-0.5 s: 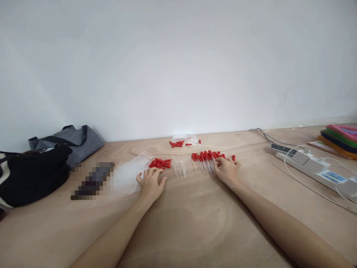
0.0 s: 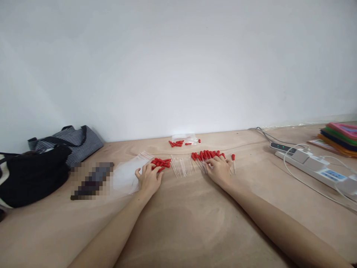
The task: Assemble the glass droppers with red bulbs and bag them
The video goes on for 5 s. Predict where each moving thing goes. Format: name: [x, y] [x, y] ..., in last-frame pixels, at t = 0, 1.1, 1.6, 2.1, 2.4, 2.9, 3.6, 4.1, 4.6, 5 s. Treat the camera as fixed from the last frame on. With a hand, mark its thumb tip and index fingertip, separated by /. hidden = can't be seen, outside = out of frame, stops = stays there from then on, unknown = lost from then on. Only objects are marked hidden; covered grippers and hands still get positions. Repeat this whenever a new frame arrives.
red rubber bulb: [159, 170] [182, 190] [180, 188] [179, 189] [179, 187] [179, 189] [181, 195] [179, 191] [177, 191] [202, 157]
clear glass dropper tube: hidden [202, 186] [198, 186] [199, 194] [193, 184] [190, 189] [190, 194] [189, 189] [191, 189] [207, 166]
left hand: [160, 172]/[161, 170] [180, 190]/[183, 189] [182, 188]/[185, 189] [181, 188]/[183, 190] [180, 188]/[182, 188] [182, 189]/[184, 189] [186, 194]/[186, 196] [183, 191]/[184, 191] [183, 191]/[183, 191] [162, 173]/[162, 168]
right hand: [207, 162]/[207, 165] [209, 184]/[211, 186] [202, 184]/[202, 187] [202, 192]/[203, 194] [197, 183]/[197, 186] [194, 190]/[193, 194] [192, 191]/[193, 196] [194, 190]/[193, 190] [197, 187]/[198, 192] [206, 162]/[208, 170]

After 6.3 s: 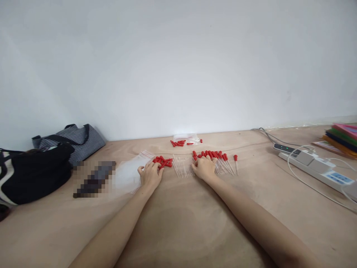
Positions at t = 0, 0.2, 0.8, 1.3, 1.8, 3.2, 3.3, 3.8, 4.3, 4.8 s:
red rubber bulb: [160, 167] [159, 167] [181, 186] [182, 187] [181, 188] [183, 194] [183, 194] [186, 170] [195, 159] [196, 160]
clear glass dropper tube: hidden [192, 169] [199, 176] [194, 187] [191, 191] [192, 193] [192, 193] [195, 175] [200, 167] hidden
left hand: [161, 168]/[161, 168] [161, 167]/[162, 169] [181, 187]/[183, 184] [184, 188]/[185, 189] [184, 188]/[186, 189] [188, 194]/[187, 197] [188, 194]/[187, 196] [176, 179]/[176, 171] [166, 175]/[166, 172] [163, 171]/[164, 168]
right hand: [193, 163]/[196, 166] [194, 164]/[196, 166] [203, 178]/[202, 180] [200, 190]/[198, 192] [197, 195]/[196, 197] [196, 191]/[199, 198] [196, 190]/[198, 197] [202, 177]/[200, 179] [202, 161]/[203, 164] [197, 166]/[199, 167]

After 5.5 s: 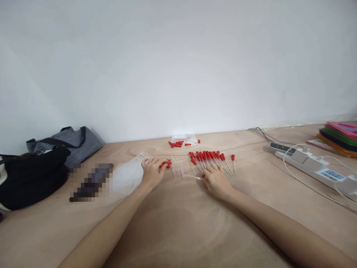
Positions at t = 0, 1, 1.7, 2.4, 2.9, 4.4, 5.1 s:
red rubber bulb: [163, 165] [178, 189] [179, 186] [178, 191] [182, 194] [196, 154] hidden
clear glass dropper tube: [196, 177] [194, 185] [188, 188] [188, 191] [190, 193] [201, 161] hidden
left hand: [165, 164]/[168, 164] [181, 189]/[183, 189] [180, 187]/[182, 188] [181, 190]/[183, 193] [184, 193]/[185, 196] [176, 186]/[177, 178] [163, 172]/[162, 169]
right hand: [202, 177]/[203, 178] [200, 184]/[199, 187] [193, 191]/[192, 192] [193, 195]/[193, 198] [195, 192]/[195, 195] [202, 163]/[201, 167] [195, 166]/[197, 168]

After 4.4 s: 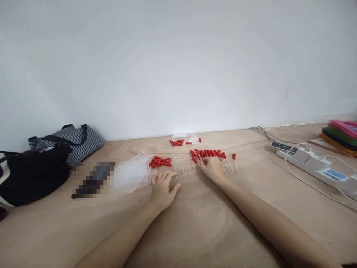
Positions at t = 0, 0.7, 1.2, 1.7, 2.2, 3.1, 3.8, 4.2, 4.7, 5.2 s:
red rubber bulb: hidden hidden [159, 160] [174, 181] [180, 193] [179, 189] [180, 193] [179, 194] [180, 196] [180, 198]
clear glass dropper tube: hidden hidden hidden [194, 174] [195, 192] [190, 189] [190, 192] [190, 193] [191, 195] [190, 196]
left hand: [177, 184]/[178, 177] [164, 170]/[163, 167] [161, 162]/[159, 163] [171, 180]/[173, 181] [181, 195]/[185, 192] [182, 190]/[184, 191] [184, 194]/[184, 196] [184, 194]/[185, 197] [186, 196]/[185, 198] [187, 197]/[185, 201]
right hand: [203, 162]/[202, 165] [195, 165]/[198, 167] [196, 165]/[197, 167] [202, 174]/[203, 175] [201, 191]/[200, 188] [197, 192]/[194, 194] [199, 191]/[195, 195] [202, 191]/[196, 193] [197, 192]/[197, 198] [194, 193]/[197, 202]

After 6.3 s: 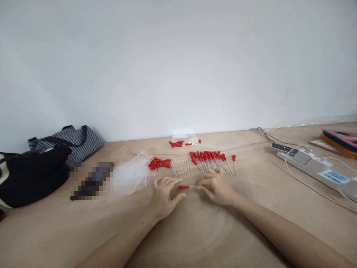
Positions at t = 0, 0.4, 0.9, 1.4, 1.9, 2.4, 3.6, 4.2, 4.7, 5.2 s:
red rubber bulb: [184, 188] [224, 159] hidden hidden hidden hidden hidden hidden hidden hidden
clear glass dropper tube: [195, 187] [227, 166] hidden hidden hidden hidden hidden hidden hidden hidden
red rubber bulb: hidden hidden hidden [165, 165] [172, 171] [181, 192] [180, 188] [179, 192] [180, 195] [179, 197]
clear glass dropper tube: hidden hidden hidden hidden [192, 168] [198, 189] [190, 189] [189, 193] stops
left hand: [182, 194]/[182, 185] [176, 190]/[177, 183] [167, 178]/[168, 175] [167, 166]/[168, 166] [170, 173]/[173, 169] [178, 195]/[180, 192] [181, 190]/[183, 190] [182, 193]/[183, 195] [184, 196]/[184, 198] [185, 196]/[184, 198]
right hand: [200, 184]/[202, 188] [223, 161]/[223, 163] [207, 167]/[207, 170] [190, 165]/[193, 166] [193, 171]/[196, 175] [205, 188]/[207, 190] [198, 190]/[196, 192] [197, 195]/[195, 198] [195, 192]/[196, 197] [193, 192]/[197, 202]

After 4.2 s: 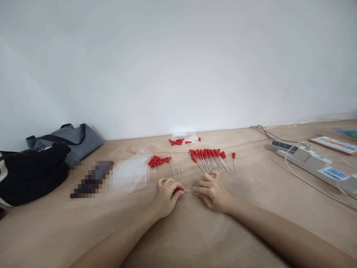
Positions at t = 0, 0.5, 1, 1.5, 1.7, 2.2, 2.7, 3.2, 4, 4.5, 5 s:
red rubber bulb: [178, 190] [179, 193] [179, 195] [177, 190] [178, 193] [197, 160] [224, 156] hidden hidden hidden hidden
clear glass dropper tube: [189, 191] [189, 191] [188, 193] [189, 188] [190, 191] [205, 166] [228, 163] hidden hidden hidden hidden
red rubber bulb: hidden hidden hidden hidden hidden hidden hidden [157, 158] [174, 177] [179, 188] [179, 188]
clear glass dropper tube: hidden hidden hidden hidden hidden hidden hidden hidden [190, 169] [196, 186] [191, 187]
left hand: [181, 190]/[182, 193] [183, 193]/[184, 195] [184, 194]/[183, 196] [184, 191]/[182, 193] [183, 193]/[182, 195] [176, 186]/[175, 174] [173, 187]/[174, 184] [164, 164]/[164, 161] [173, 177]/[173, 179] [181, 190]/[184, 185] [181, 189]/[185, 189]
right hand: [197, 193]/[195, 195] [195, 189]/[196, 195] [193, 189]/[197, 199] [194, 187]/[194, 191] [196, 189]/[198, 195] [210, 169]/[209, 172] [226, 161]/[227, 163] [195, 166]/[197, 169] [194, 171]/[196, 175] [202, 188]/[200, 187] [200, 187]/[199, 191]

